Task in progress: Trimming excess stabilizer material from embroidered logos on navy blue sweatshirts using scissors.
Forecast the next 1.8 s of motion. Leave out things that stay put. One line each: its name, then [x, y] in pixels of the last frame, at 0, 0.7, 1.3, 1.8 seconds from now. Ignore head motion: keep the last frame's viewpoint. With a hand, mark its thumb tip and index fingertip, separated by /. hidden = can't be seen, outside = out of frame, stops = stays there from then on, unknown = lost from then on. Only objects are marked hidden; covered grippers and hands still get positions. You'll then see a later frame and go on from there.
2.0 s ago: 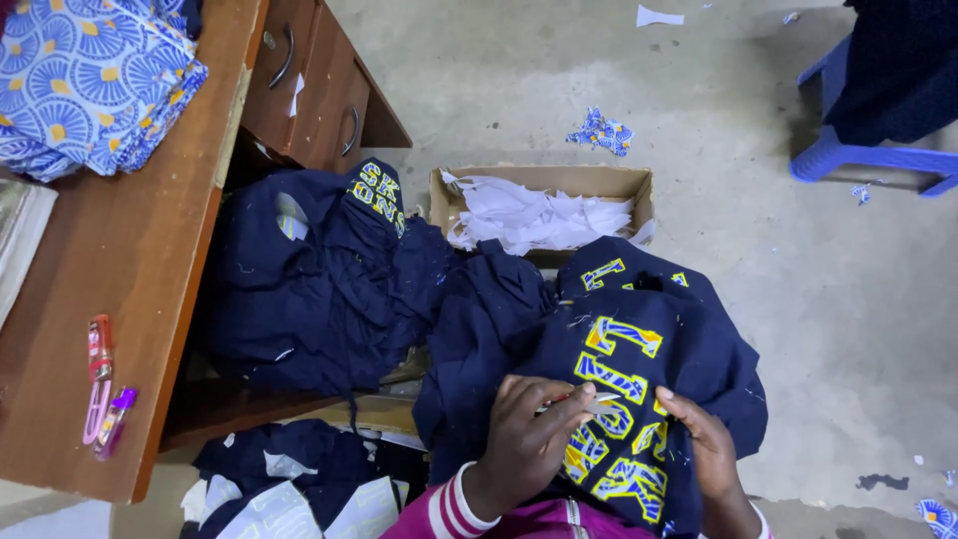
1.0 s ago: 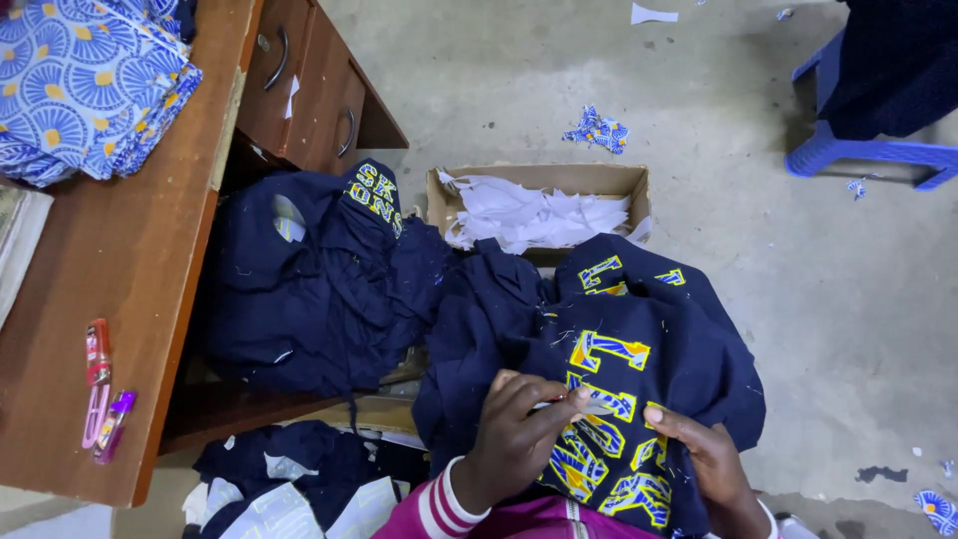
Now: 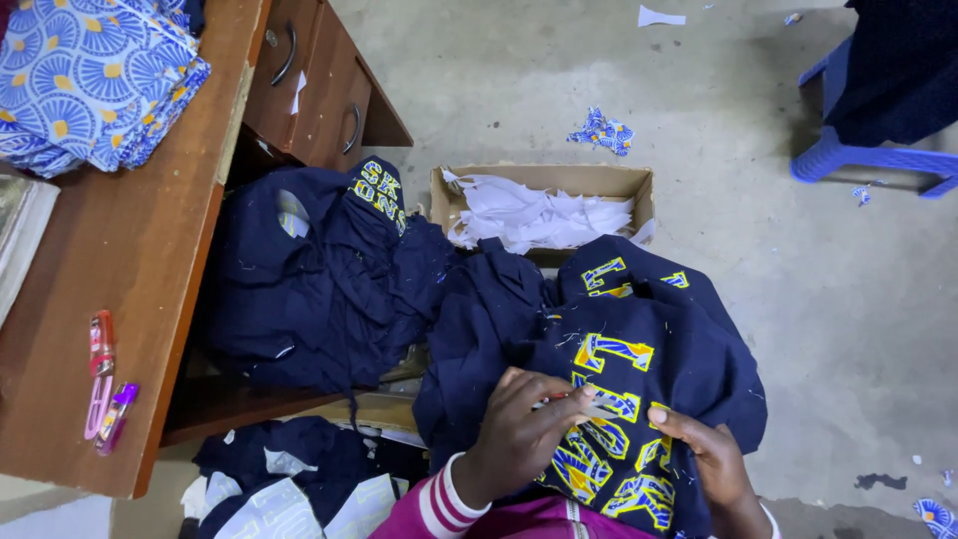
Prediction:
navy sweatshirt with yellow and blue lettering: [623, 401] [631, 396] [620, 387] [593, 340]
red-handled thread snips: [578, 404] [567, 398] [552, 404] [581, 351]
left hand: [576, 409]/[591, 399] [561, 408]/[588, 399] [559, 406]/[573, 396] [560, 383]/[583, 349]
right hand: [667, 441]/[655, 418] [682, 439]/[667, 419] [674, 434]/[664, 409] [610, 380]/[605, 356]

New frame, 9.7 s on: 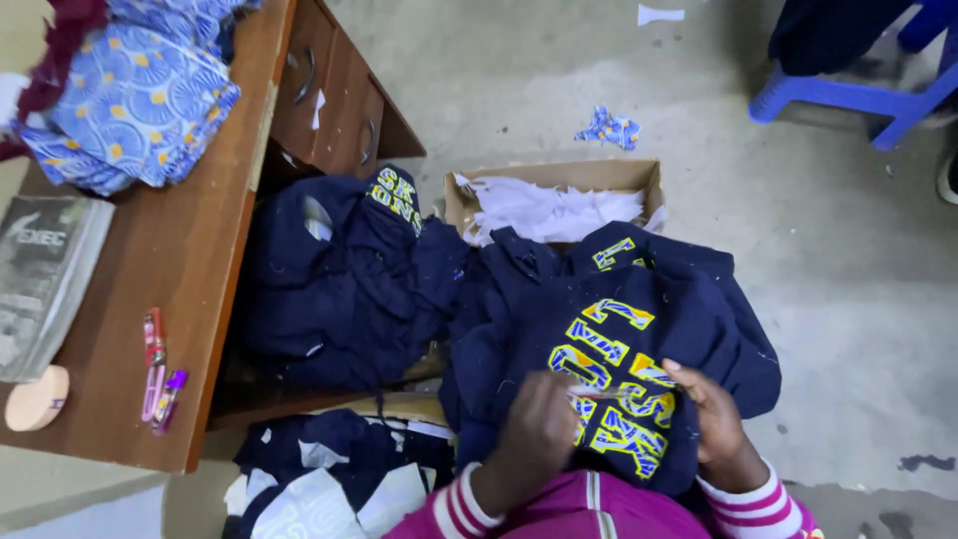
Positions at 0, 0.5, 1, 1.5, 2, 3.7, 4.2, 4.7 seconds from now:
red-handled thread snips: [590, 392] [550, 356] [562, 350] [550, 367] [542, 356] [549, 365] [537, 360] [545, 365]
left hand: [567, 403]/[579, 383] [545, 363]/[565, 346] [554, 362]/[582, 335] [548, 379]/[565, 350] [539, 373]/[565, 353] [556, 373]/[554, 347] stops
right hand: [660, 409]/[650, 371] [652, 401]/[646, 371] [666, 387]/[651, 372] [686, 360]/[635, 356] [701, 359]/[649, 351] unknown

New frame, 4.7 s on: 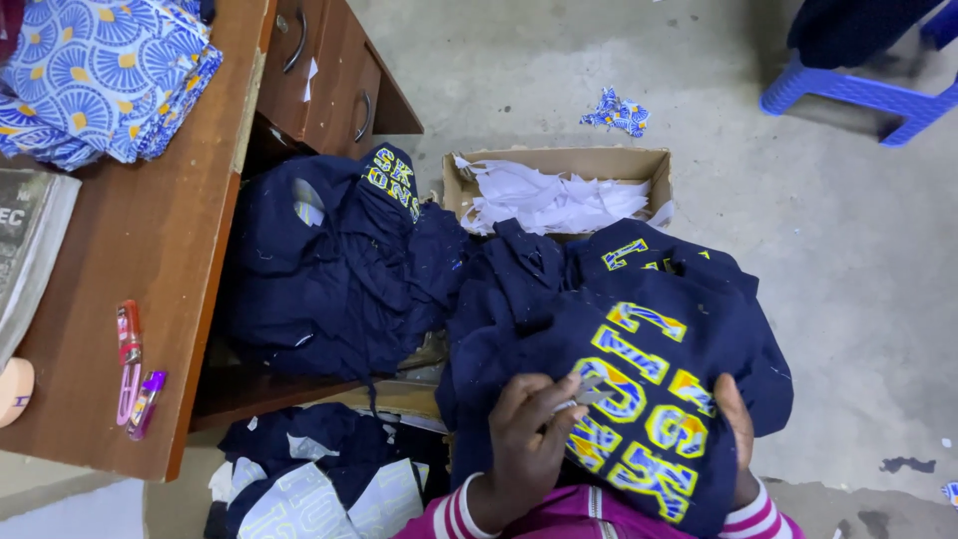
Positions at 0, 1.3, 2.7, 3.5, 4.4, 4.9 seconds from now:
red-handled thread snips: [572, 397] [569, 396] [583, 400] [589, 395] [586, 403] [587, 409]
left hand: [579, 399]/[576, 374] [583, 412]/[593, 386] [589, 407]/[603, 392] [595, 405]/[606, 381] [594, 411]/[608, 391] [601, 416]/[609, 397]

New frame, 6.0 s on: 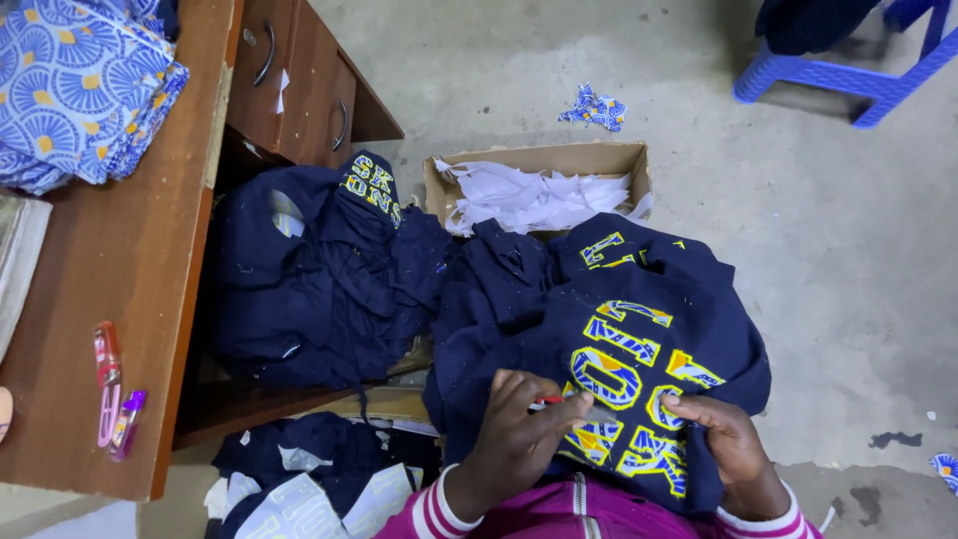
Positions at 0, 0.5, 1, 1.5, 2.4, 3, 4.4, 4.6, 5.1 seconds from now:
navy sweatshirt with yellow and blue lettering: [617, 374] [618, 372] [621, 371] [620, 367] [617, 368] [618, 370] [611, 367] [613, 366] [591, 379]
red-handled thread snips: [563, 401] [569, 413] [566, 414] [566, 409] [560, 408] [566, 400] [578, 414] [577, 414] [516, 340]
left hand: [574, 414]/[588, 395] [581, 428]/[581, 394] [577, 425]/[577, 393] [580, 422]/[577, 390] [577, 413]/[576, 389] [578, 410]/[576, 385] [584, 423]/[596, 412] [585, 429]/[593, 403] [563, 441]/[601, 439]
right hand: [673, 415]/[661, 395] [672, 441]/[665, 407] [683, 425]/[665, 407] [675, 427]/[660, 407] [664, 432]/[655, 410] [667, 429]/[660, 407] [661, 423]/[660, 378] [665, 427]/[659, 379] [608, 450]/[581, 405]

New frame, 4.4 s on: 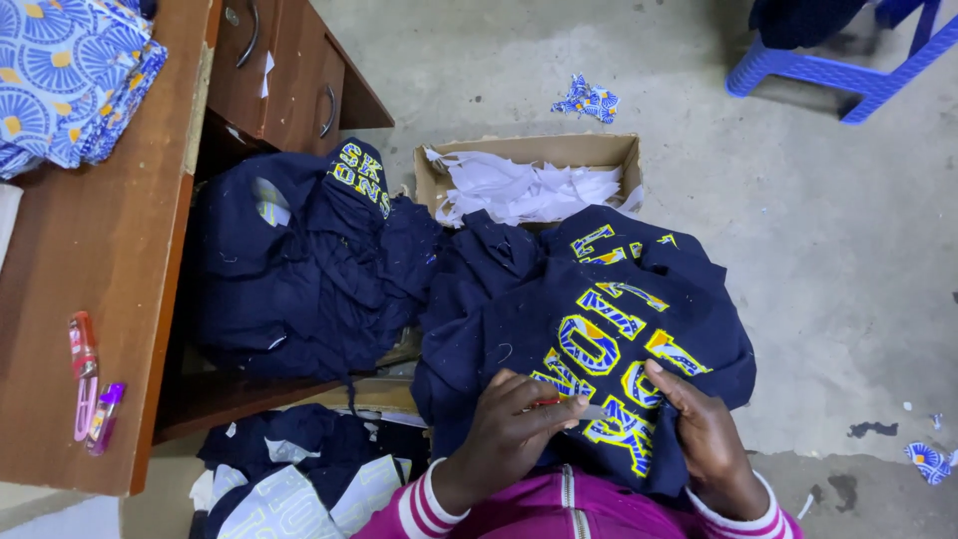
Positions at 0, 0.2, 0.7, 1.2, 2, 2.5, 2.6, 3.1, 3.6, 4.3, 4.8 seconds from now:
navy sweatshirt with yellow and blue lettering: [602, 359] [603, 358] [581, 372] [570, 368] [604, 284] [574, 277] [572, 271] [556, 295] [582, 291] [585, 323] [592, 298]
red-handled thread snips: [569, 407] [567, 406] [509, 332] [465, 276] [305, 341] [551, 331] [575, 336] [515, 319] [108, 301] [75, 308] [75, 308]
left hand: [574, 416]/[586, 405] [575, 421]/[583, 396] [552, 433]/[591, 431] [494, 277]/[501, 255] [354, 279]/[374, 265] [594, 344]/[574, 277] [594, 333]/[586, 277] [547, 311]/[536, 265] [122, 312]/[105, 301] [453, 332]/[456, 306] [596, 440]/[589, 384]
right hand: [650, 415]/[650, 370] [654, 419]/[649, 372] [597, 443]/[571, 397] [617, 421]/[591, 399] [685, 253]/[723, 209] [647, 294]/[650, 250] [641, 285]/[646, 244] [618, 290]/[620, 239] [666, 318]/[692, 261] [489, 448]/[461, 416] [616, 323]/[612, 302]

